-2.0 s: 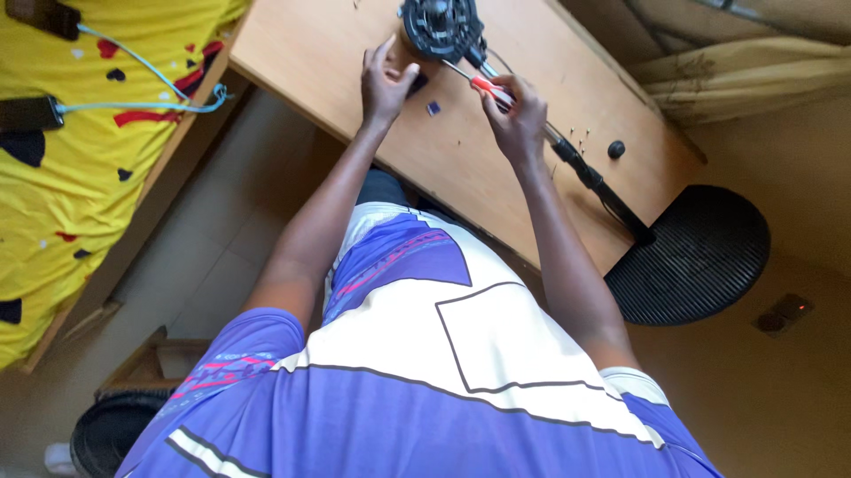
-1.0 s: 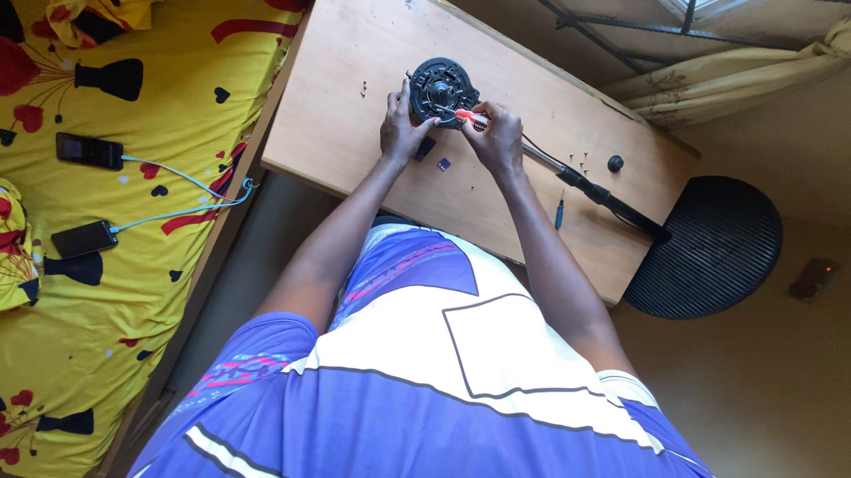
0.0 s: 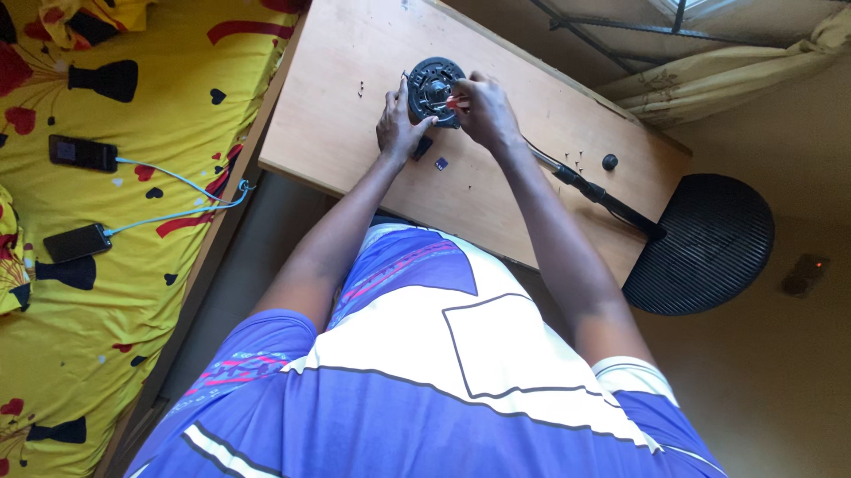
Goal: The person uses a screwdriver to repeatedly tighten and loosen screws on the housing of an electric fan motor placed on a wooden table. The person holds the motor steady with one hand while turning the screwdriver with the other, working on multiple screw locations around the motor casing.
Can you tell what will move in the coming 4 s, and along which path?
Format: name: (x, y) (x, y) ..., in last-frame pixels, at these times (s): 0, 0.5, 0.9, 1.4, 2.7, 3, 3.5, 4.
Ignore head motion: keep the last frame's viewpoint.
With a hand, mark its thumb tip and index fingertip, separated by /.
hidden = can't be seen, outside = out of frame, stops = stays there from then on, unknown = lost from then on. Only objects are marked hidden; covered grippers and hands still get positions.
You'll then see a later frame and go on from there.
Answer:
right hand: (456, 105)/(452, 93) (443, 96)/(448, 87) (442, 95)/(439, 80) (445, 92)/(448, 77) (457, 75)/(469, 76) (453, 81)/(464, 76) (452, 90)/(462, 76) (462, 87)/(472, 61)

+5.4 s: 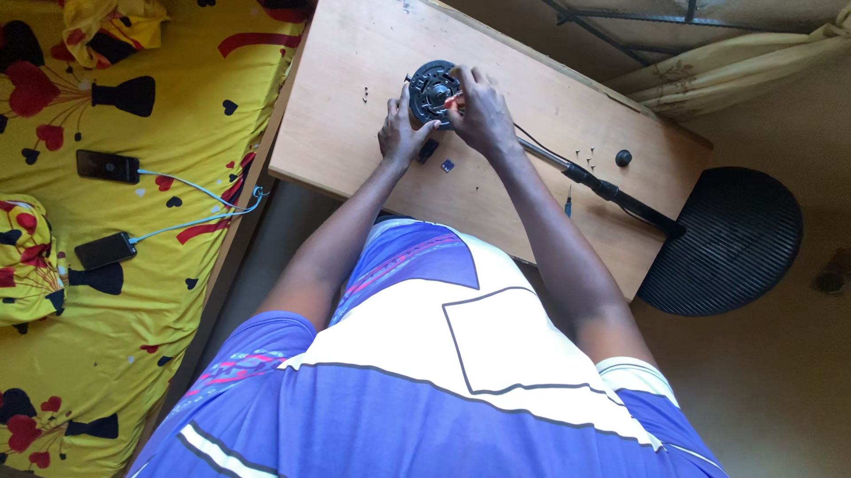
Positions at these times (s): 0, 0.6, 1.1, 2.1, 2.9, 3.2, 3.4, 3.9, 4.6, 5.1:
red and white handled screwdriver: (453, 102) (472, 105) (473, 111) (475, 112) (475, 111) (470, 109) stops
right hand: (454, 102)/(456, 77) (472, 99)/(480, 103) (472, 105)/(481, 108) (476, 105)/(483, 108) (475, 106)/(485, 108) (466, 107)/(475, 100) (462, 117)/(464, 104) (466, 104)/(476, 98) (467, 107)/(478, 102) (461, 109)/(472, 100)

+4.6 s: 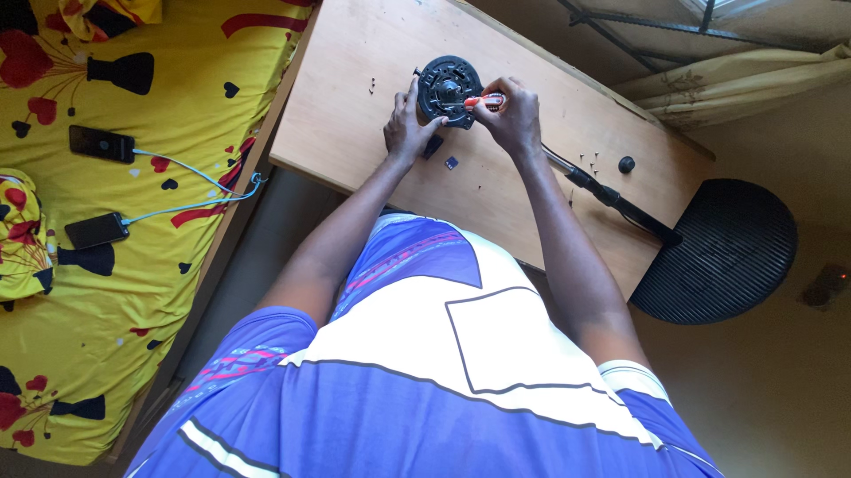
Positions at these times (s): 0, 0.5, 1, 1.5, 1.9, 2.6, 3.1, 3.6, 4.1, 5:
red and white handled screwdriver: (477, 102) (475, 103) (469, 99) (470, 102) (471, 101) (464, 106) (466, 113) (472, 124) (508, 147) (553, 161)
left hand: (447, 121)/(412, 75) (447, 122)/(412, 76) (449, 123)/(413, 76) (446, 122)/(434, 102) (446, 121)/(435, 102) (446, 121)/(436, 103) (446, 120)/(436, 102) (448, 119)/(438, 104) (449, 119)/(456, 124) (475, 147)/(475, 138)
right hand: (475, 102)/(487, 97) (469, 104)/(481, 94) (461, 90)/(480, 86) (468, 94)/(476, 89) (470, 93)/(480, 83) (459, 108)/(462, 95) (460, 118)/(467, 106) (471, 136)/(471, 119) (513, 154)/(513, 142) (565, 167)/(561, 157)

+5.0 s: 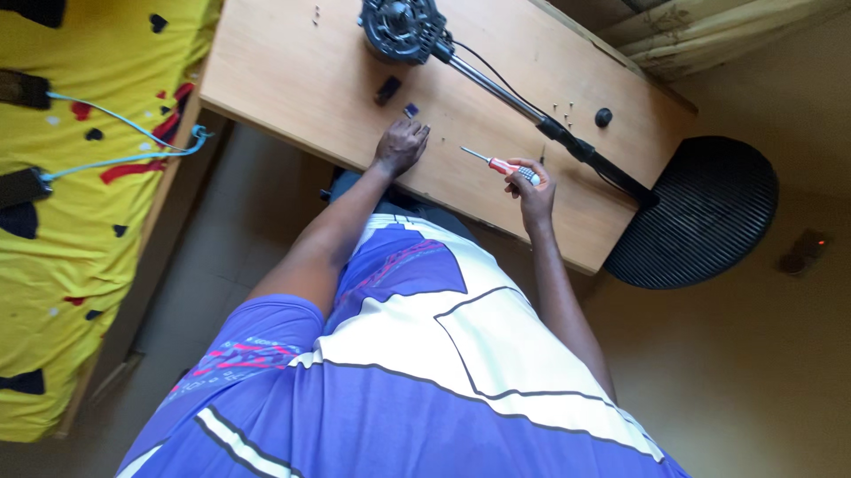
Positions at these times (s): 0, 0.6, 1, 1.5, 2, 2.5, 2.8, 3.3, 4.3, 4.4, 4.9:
red and white handled screwdriver: (503, 166) (517, 169) (510, 157) (508, 148) (483, 125) (444, 57) (442, 58) (445, 58) (439, 49) (438, 48) (432, 41)
left hand: (427, 139)/(427, 129) (437, 135)/(439, 120) (444, 136)/(447, 122) (445, 143)/(449, 119) (416, 122)/(413, 118) (417, 81)/(395, 37) (418, 81)/(396, 34) (417, 81)/(397, 36) (420, 78)/(400, 36) stops
right hand: (513, 173)/(511, 162) (526, 173)/(524, 165) (518, 161)/(518, 152) (521, 151)/(516, 147) (490, 126)/(494, 123) (436, 54)/(451, 50) (440, 55)/(451, 52) (445, 57)/(454, 54) (432, 47)/(446, 44) (431, 46)/(447, 43) (427, 49)/(436, 33)

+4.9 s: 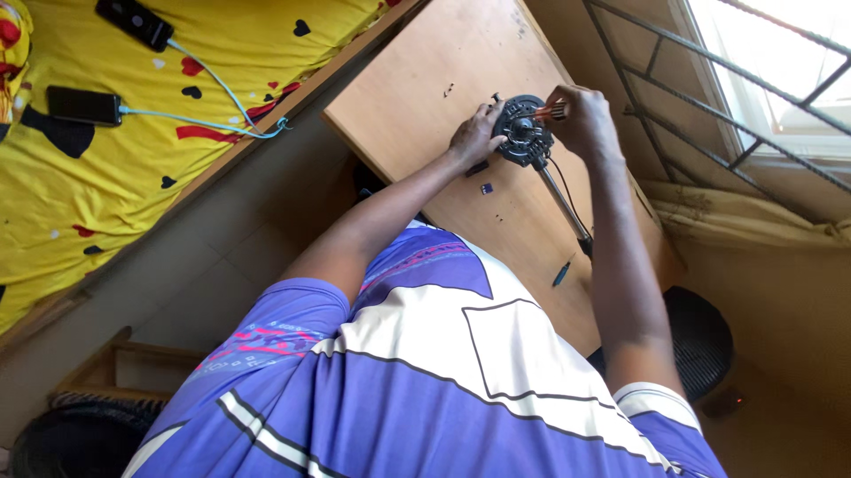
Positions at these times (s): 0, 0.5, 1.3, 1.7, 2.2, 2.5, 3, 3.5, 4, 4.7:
red and white handled screwdriver: (545, 113) (546, 117) (554, 116) (560, 113) (561, 114) (561, 104) stops
left hand: (504, 140)/(501, 98) (504, 141)/(502, 100) (492, 166)/(517, 120) (482, 158)/(519, 127) (477, 155)/(518, 126) stops
right hand: (539, 118)/(551, 107) (538, 122)/(553, 114) (561, 98)/(572, 103) (561, 104)/(576, 103) (566, 95)/(582, 102) (563, 95)/(582, 87) (569, 93)/(581, 91) (564, 99)/(570, 82) (552, 107)/(564, 87) (565, 90)/(575, 88)

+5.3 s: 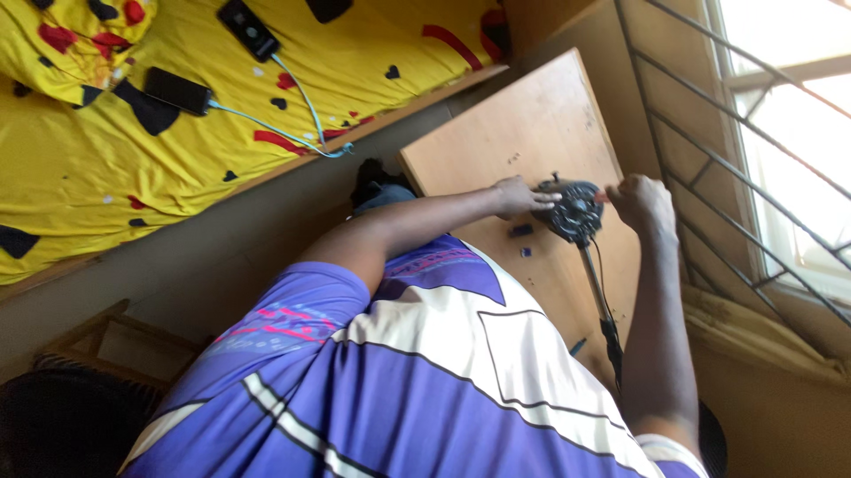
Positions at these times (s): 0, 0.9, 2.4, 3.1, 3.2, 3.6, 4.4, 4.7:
red and white handled screwdriver: (602, 198) (633, 224) (608, 217) (585, 180) (581, 183) (590, 178) (578, 183) (589, 184)
left hand: (508, 210)/(548, 206) (515, 199)/(518, 195) (516, 191)/(523, 183) (527, 190)/(533, 160) (527, 189)/(533, 160) (520, 185)/(528, 155) stops
right hand: (604, 189)/(616, 199) (637, 215)/(648, 218) (612, 212)/(636, 217) (582, 179)/(600, 173) (584, 175)/(596, 178) (589, 179)/(606, 152) (580, 180)/(590, 175) (587, 180)/(607, 155)

